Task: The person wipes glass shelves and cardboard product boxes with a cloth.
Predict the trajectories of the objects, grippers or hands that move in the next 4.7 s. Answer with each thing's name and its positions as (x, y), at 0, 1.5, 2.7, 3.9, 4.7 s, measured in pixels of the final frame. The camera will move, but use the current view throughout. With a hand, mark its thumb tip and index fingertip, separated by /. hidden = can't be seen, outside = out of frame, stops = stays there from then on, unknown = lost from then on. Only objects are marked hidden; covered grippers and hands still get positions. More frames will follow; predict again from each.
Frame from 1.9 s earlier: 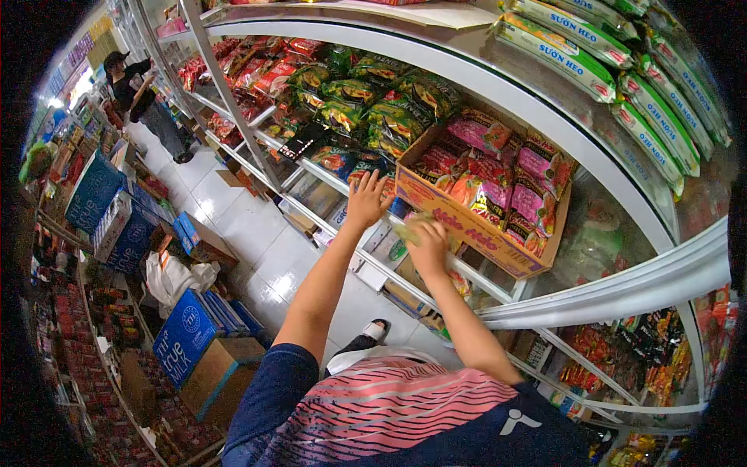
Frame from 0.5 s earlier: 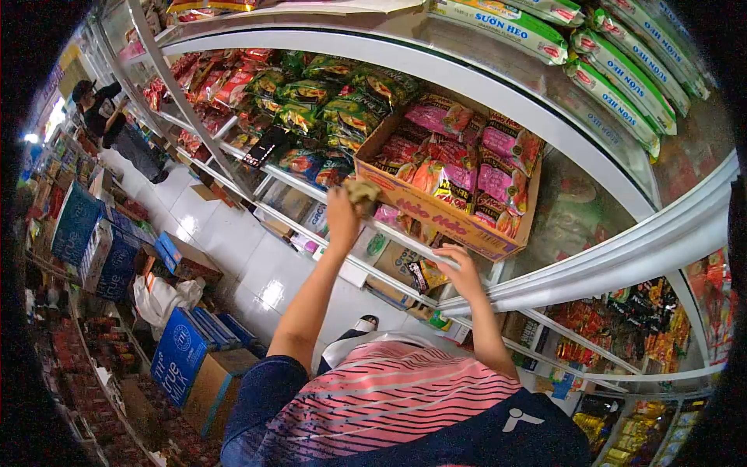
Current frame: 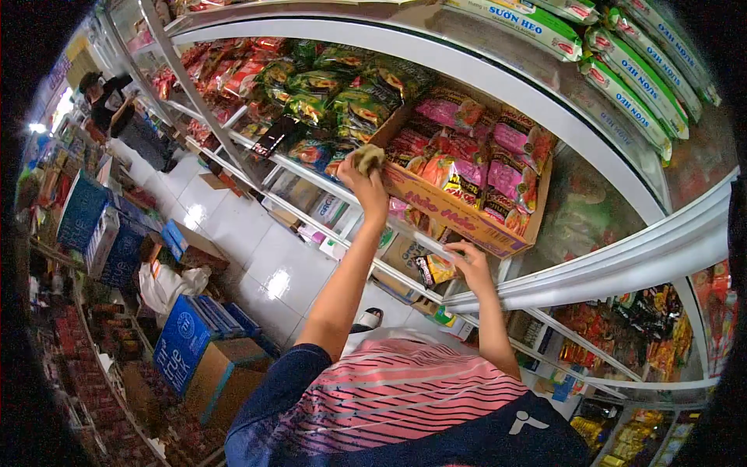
olive-green cleaning cloth: (369, 159) (358, 160) (355, 166) (372, 214) (472, 256)
left hand: (371, 170)/(354, 154) (371, 171)/(358, 162) (348, 179)/(352, 160) (351, 189)/(349, 171) (363, 200)/(357, 178)
right hand: (450, 258)/(447, 251) (458, 254)/(452, 250) (439, 247)/(445, 238) (372, 213)/(376, 203) (463, 259)/(470, 254)

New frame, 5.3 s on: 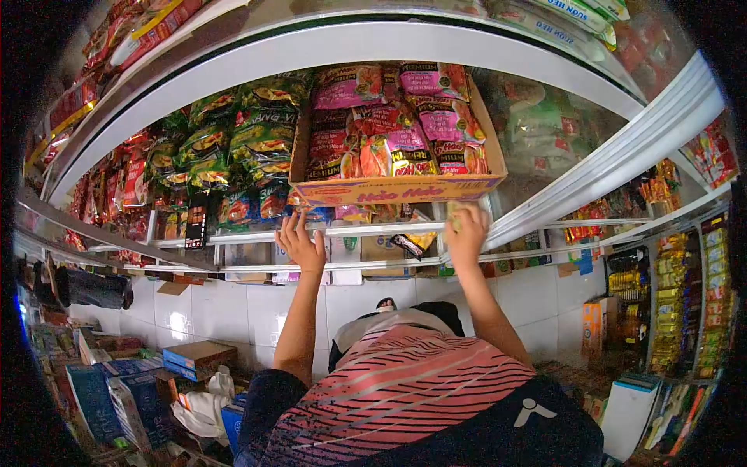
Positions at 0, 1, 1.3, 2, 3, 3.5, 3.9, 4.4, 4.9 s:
olive-green cleaning cloth: (458, 215) (456, 214) (384, 247) (568, 45) (307, 22) (581, 50) (658, 92) (536, 20) (604, 51)
left hand: (318, 229)/(302, 213) (317, 231)/(302, 217) (304, 214)/(292, 203) (300, 76)/(271, 22) (273, 69)/(262, 23) (437, 25)/outside (647, 118)/(636, 71) (515, 8)/outside (619, 76)/(581, 29)
right hand: (451, 222)/(454, 215) (446, 216)/(451, 212) (379, 247)/(381, 239) (546, 41)/(579, 24) (302, 23)/outside (588, 57)/(585, 31) (671, 148)/(685, 122) (655, 132)/(660, 127) (664, 404)/(661, 398)

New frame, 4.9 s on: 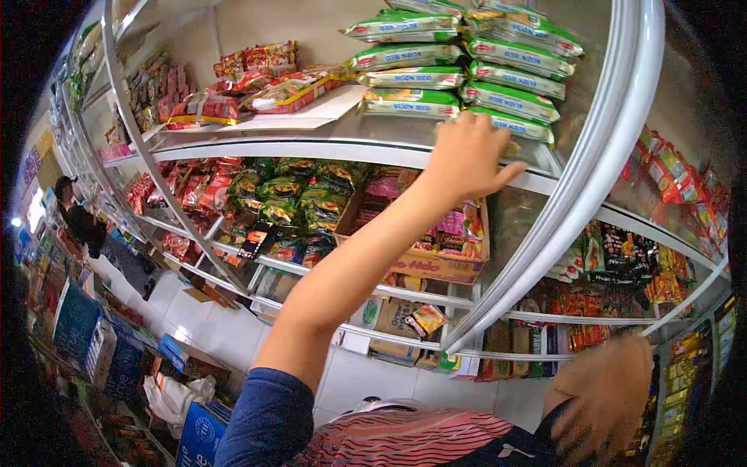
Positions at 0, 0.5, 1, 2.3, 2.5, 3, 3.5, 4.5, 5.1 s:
olive-green cleaning cloth: (504, 148) (424, 132) (394, 138) (444, 135) (478, 140) (393, 136) (389, 139) (449, 136) (435, 128)
left hand: (514, 161)/(492, 139) (419, 124)/(414, 122) (378, 118)/(371, 89) (343, 157)/(343, 141) (346, 153)/(344, 139) (353, 144)/(346, 134) (345, 141)/(341, 129) (338, 160)/(342, 139) (336, 158)/(342, 136)
right hand: (581, 399)/(576, 393) outside (387, 143)/(394, 119) (430, 134)/(442, 119) (461, 136)/(475, 125) (385, 133)/(396, 118) (392, 146)/(395, 134) (439, 136)/(449, 129) (434, 127)/(435, 120)

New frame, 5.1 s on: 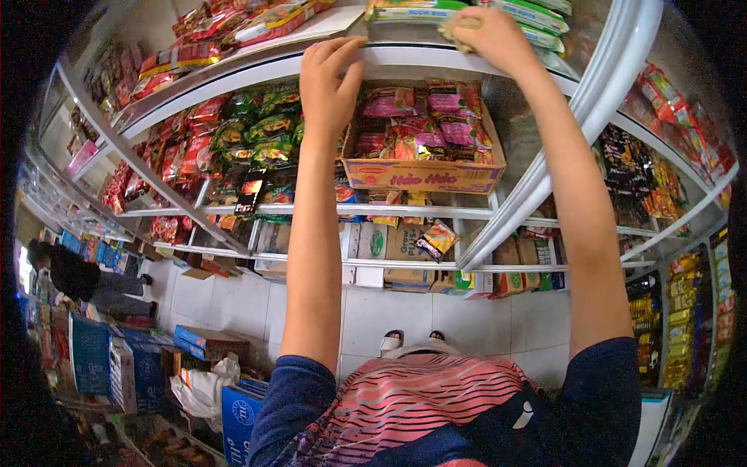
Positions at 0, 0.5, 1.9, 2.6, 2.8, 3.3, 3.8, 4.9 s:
olive-green cleaning cloth: (459, 30) (481, 33) hidden hidden hidden hidden hidden (520, 203)
left hand: (357, 63)/(362, 40) (355, 63)/(362, 41) (411, 334)/(412, 331) (407, 330)/(402, 339) (426, 323)/(426, 331) (496, 357)/(480, 367) (467, 306)/(464, 314) (531, 239)/(524, 229)
right hand: (459, 29)/(456, 24) (473, 30)/(488, 33) (477, 413)/(476, 418) (472, 398)/(470, 403) (469, 401)/(468, 406) (468, 403)/(467, 409) (510, 371)/(511, 376) (519, 203)/(519, 186)

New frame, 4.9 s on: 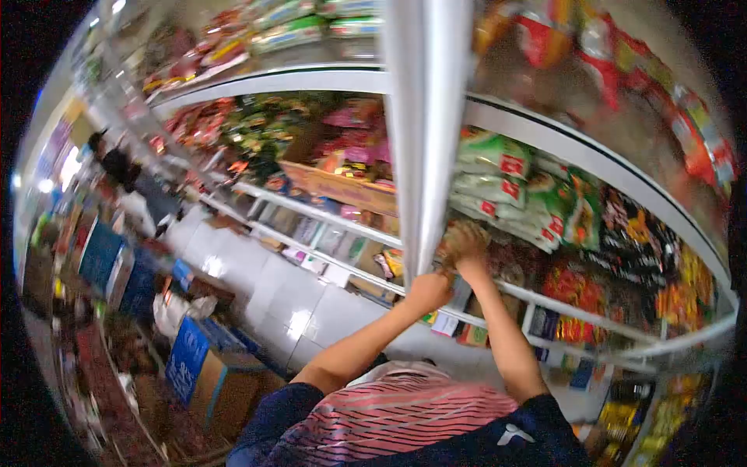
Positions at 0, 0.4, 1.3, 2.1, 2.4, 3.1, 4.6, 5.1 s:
olive-green cleaning cloth: (453, 245) (455, 246) (466, 248) (567, 281) (498, 267) (489, 263) (538, 279) (538, 262)
left hand: (448, 290)/(445, 277) (447, 288)/(446, 274) (450, 285)/(443, 277) (447, 286)/(446, 270) (446, 284)/(451, 264) (444, 285)/(444, 270) (445, 289)/(446, 262) (446, 294)/(450, 265)
right hand: (451, 246)/(460, 226) (447, 244)/(450, 230) (467, 258)/(470, 240) (560, 279)/(563, 269) (492, 265)/(497, 258) (486, 270)/(492, 263) (533, 283)/(535, 272) (530, 262)/(533, 259)

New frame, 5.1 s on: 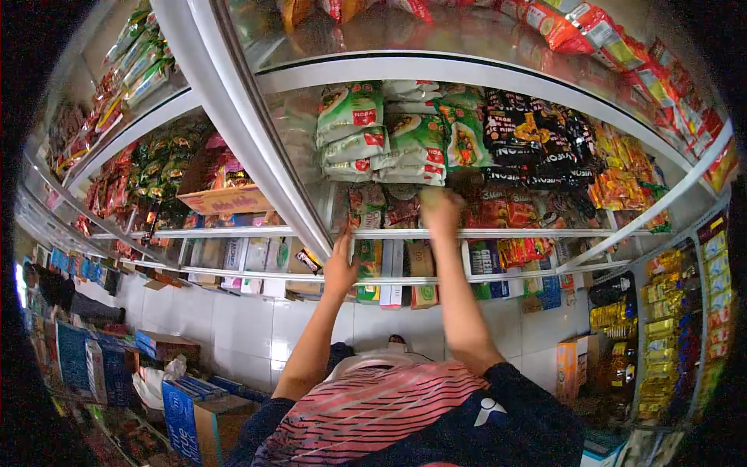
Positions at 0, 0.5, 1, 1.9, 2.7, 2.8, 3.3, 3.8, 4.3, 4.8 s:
olive-green cleaning cloth: (437, 198) (520, 204) (422, 224) (533, 159) (351, 25) (416, 24) (408, 31) (564, 60) (484, 34) (494, 16)
left hand: (356, 260)/(347, 231) (355, 262)/(344, 231) (495, 375)/(520, 351) (327, 165)/(317, 128) (299, 97)/(287, 57) (298, 99)/(288, 56) (297, 99)/(288, 54) (299, 93)/(289, 58) (298, 98)/(290, 58) (371, 119)/(380, 83)
right hand: (428, 202)/(431, 197) (512, 204)/(516, 194) (415, 236)/(416, 219) (523, 182)/(528, 149) (341, 34)/(351, 21) (402, 33)/(408, 22) (393, 39)/(413, 27) (547, 60)/(554, 59) (467, 39)/(480, 38) (476, 22)/(481, 10)

